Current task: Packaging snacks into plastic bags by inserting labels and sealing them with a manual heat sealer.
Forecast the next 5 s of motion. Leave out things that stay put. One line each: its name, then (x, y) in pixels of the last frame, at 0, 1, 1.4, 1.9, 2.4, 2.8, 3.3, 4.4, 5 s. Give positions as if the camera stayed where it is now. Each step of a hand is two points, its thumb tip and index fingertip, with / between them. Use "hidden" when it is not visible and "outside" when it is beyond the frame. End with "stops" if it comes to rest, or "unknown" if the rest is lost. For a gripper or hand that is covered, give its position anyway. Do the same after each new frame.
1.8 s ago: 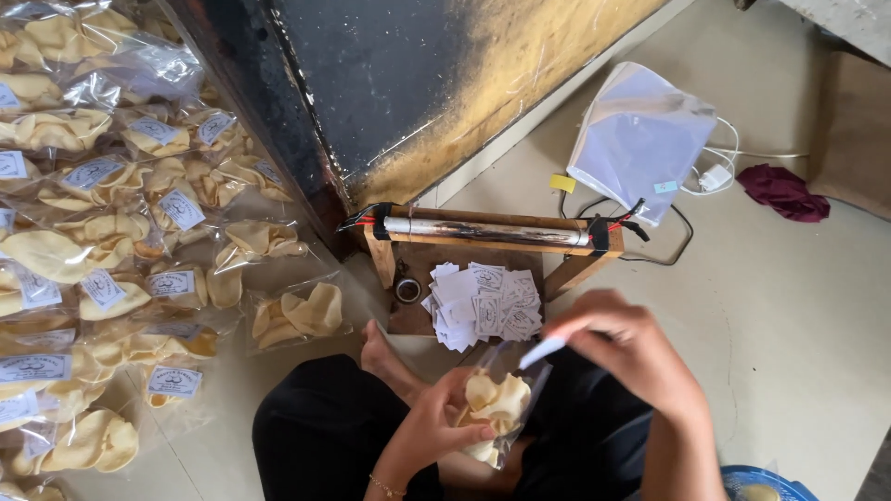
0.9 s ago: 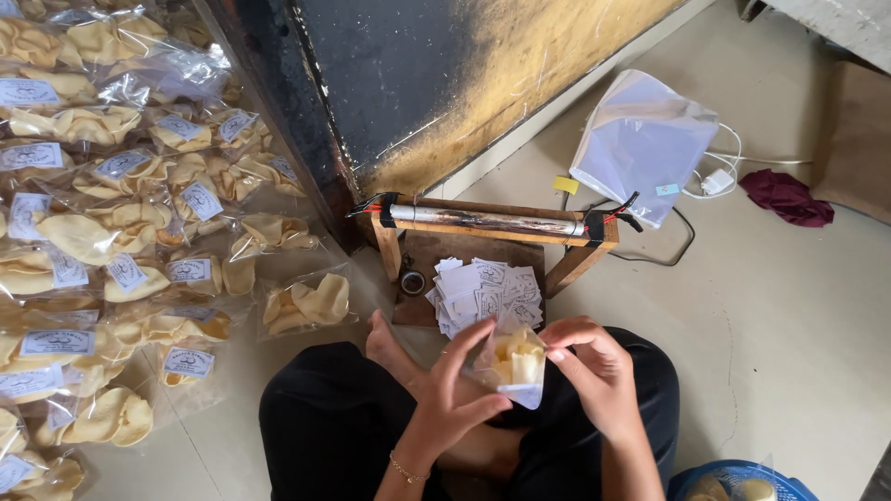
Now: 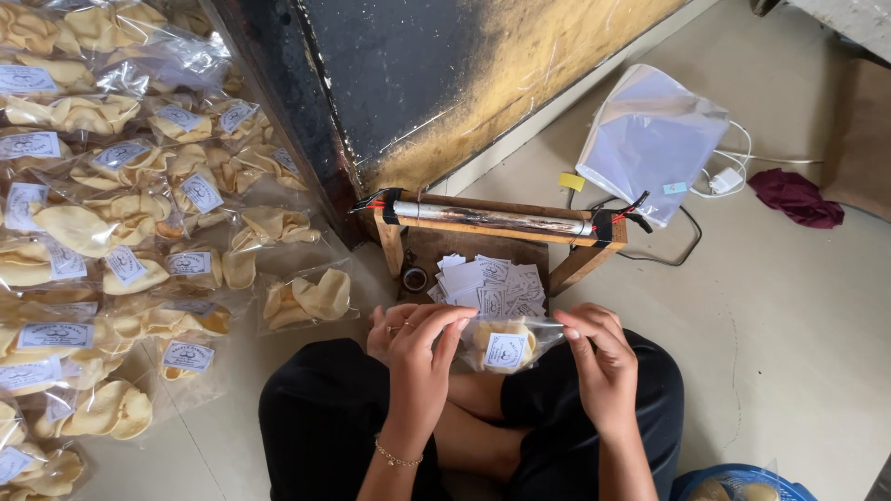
clear bag of crackers: (504, 344) (500, 285) (498, 282) (498, 281) (497, 285) (498, 288) (497, 283) (496, 281) (499, 301)
white printed paper label: (505, 351) (505, 271) (504, 267) (503, 265) (502, 266) (502, 268) (500, 263) (497, 262) (505, 300)
left hand: (460, 319)/(475, 314) (471, 230)/(437, 241) (473, 223)/(435, 238) (472, 220)/(433, 238) (471, 221)/(431, 237) (471, 223)/(432, 238) (470, 220)/(431, 237) (463, 220)/(426, 236) (476, 254)/(434, 268)
right hand: (570, 332)/(558, 314) (558, 242)/(550, 253) (556, 240)/(551, 243) (557, 240)/(553, 241) (556, 242)/(551, 244) (556, 244)/(550, 256) (557, 239)/(549, 251) (551, 237)/(546, 240) (571, 273)/(563, 284)

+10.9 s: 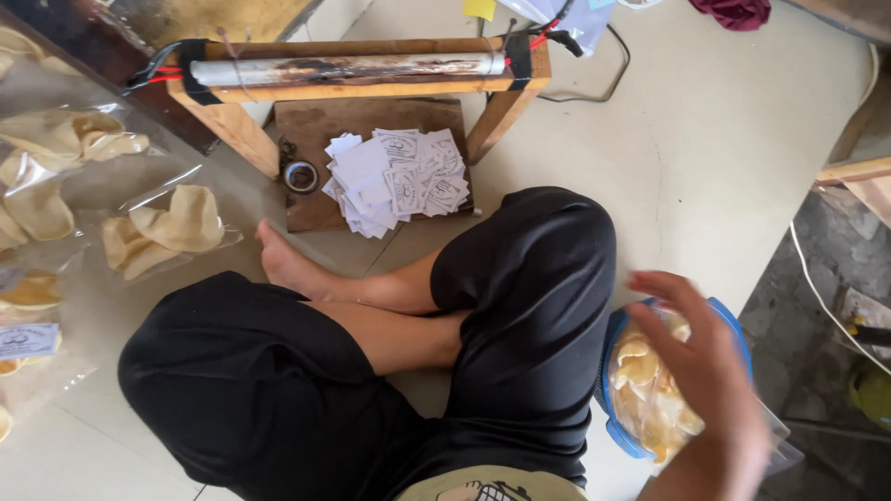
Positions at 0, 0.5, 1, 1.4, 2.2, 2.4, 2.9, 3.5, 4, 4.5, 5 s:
clear bag of crackers: (665, 365) (735, 368) (499, 337) (473, 314) (414, 302) (355, 304) (344, 310) (417, 317) (430, 334) (433, 336) (421, 305)
white printed paper label: hidden hidden hidden hidden hidden hidden (417, 173) (444, 320) (462, 324) (455, 336) (425, 325)
right hand: (629, 310)/(629, 281) (781, 381)/(797, 355) (553, 342)/(541, 321) (492, 320)/(495, 280) (450, 292)/(459, 293) (410, 189)/(409, 173) (409, 174)/(405, 167) (432, 302)/(444, 308) (456, 302)/(461, 311) (466, 319)/(468, 319) (500, 262)/(487, 236)

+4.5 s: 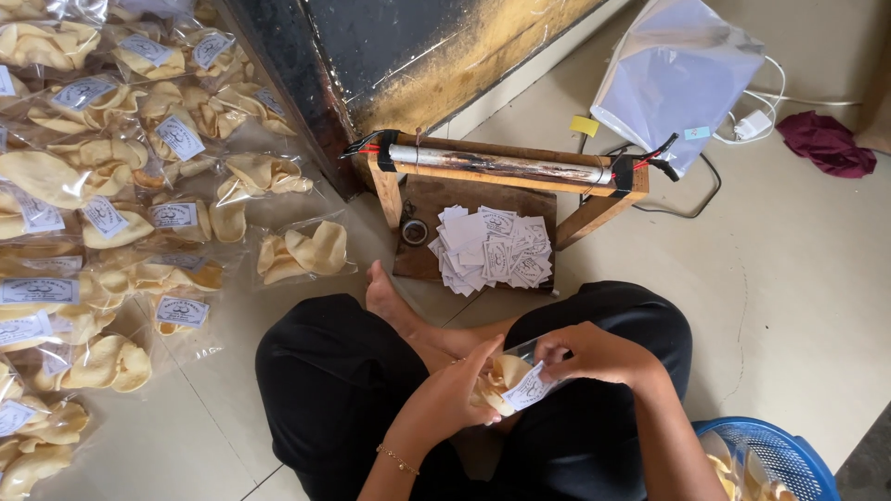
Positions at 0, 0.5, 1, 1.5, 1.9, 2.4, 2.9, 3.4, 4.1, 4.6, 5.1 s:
clear bag of crackers: (510, 380) (515, 343) (526, 325) (528, 305) (520, 307) (511, 279) (512, 257) (509, 251) stops
white printed paper label: (528, 387) (514, 362) (522, 349) (514, 323) (510, 319) (501, 289) (512, 240) (511, 235) stops
left hand: (493, 417)/(499, 340) (510, 391)/(489, 312) (506, 324)/(511, 319) (484, 310)/(488, 310) (472, 290)/(487, 275) (466, 265)/(481, 261) (477, 187)/(444, 195) (477, 180)/(437, 193) (480, 175)/(437, 190) stops
right hand: (541, 374)/(542, 375) (588, 322)/(580, 299) (573, 316)/(572, 310) (608, 312)/(608, 310) (585, 298)/(580, 285) (566, 271)/(568, 269) (575, 194)/(567, 209) (575, 189)/(565, 199) (574, 184)/(566, 196) (574, 191)/(568, 201) (577, 191)/(571, 200)

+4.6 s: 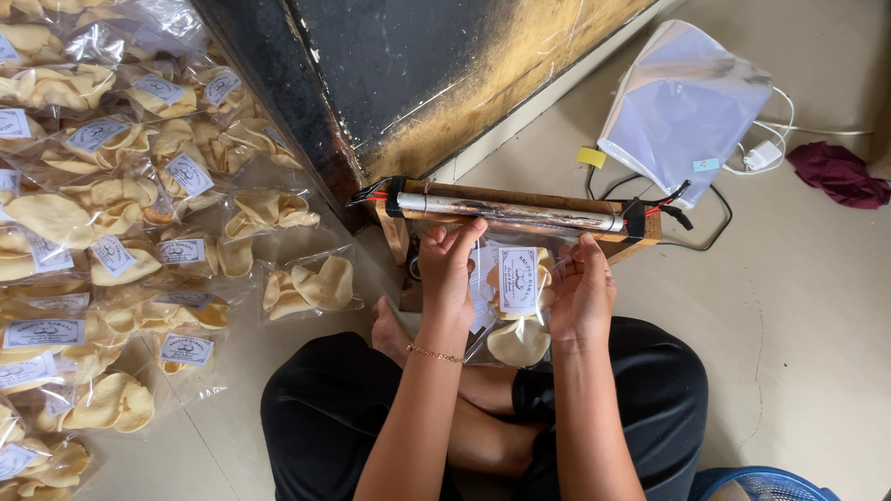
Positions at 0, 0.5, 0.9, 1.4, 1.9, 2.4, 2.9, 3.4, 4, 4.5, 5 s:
clear bag of crackers: (517, 296) (518, 295) (518, 295) (512, 293) (509, 293) (506, 331) (523, 396) (558, 386) (552, 384) (556, 381) hidden
white printed paper label: (518, 280) (521, 278) (521, 278) (514, 276) (508, 277) (500, 347) (515, 408) (543, 401) (535, 399) (545, 385) hidden
left hand: (487, 223)/(445, 236) (491, 220)/(447, 234) (489, 220)/(446, 234) (482, 219)/(439, 233) (473, 222)/(432, 236) (487, 323)/(449, 325) (495, 377)/(462, 386) (553, 386)/(532, 335) (531, 374)/(536, 360) (542, 446)/(514, 366) outside
right hand: (583, 237)/(577, 247) (587, 237)/(580, 246) (585, 237)/(579, 245) (580, 234)/(574, 237) (574, 234)/(567, 236) (602, 298)/(581, 311) (622, 335)/(586, 349) (582, 392)/(565, 329) (572, 376)/(553, 348) (588, 352)/(565, 335) (688, 331)/(653, 302)

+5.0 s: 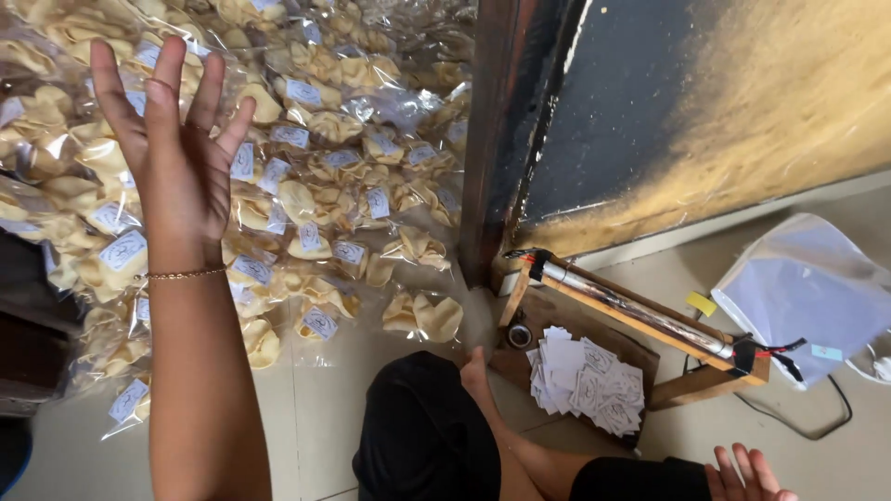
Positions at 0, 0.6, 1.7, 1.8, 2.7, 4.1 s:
clear bag of crackers: hidden hidden outside (628, 499) (564, 462) outside
left hand: (190, 96)/(129, 58) (577, 486)/(590, 465) outside/(644, 467) outside/(602, 449) outside/(560, 448) outside/(604, 456)
right hand: (788, 486)/(752, 448) outside outside (683, 464)/(661, 450) (616, 382)/(611, 368) (692, 460)/(685, 466)

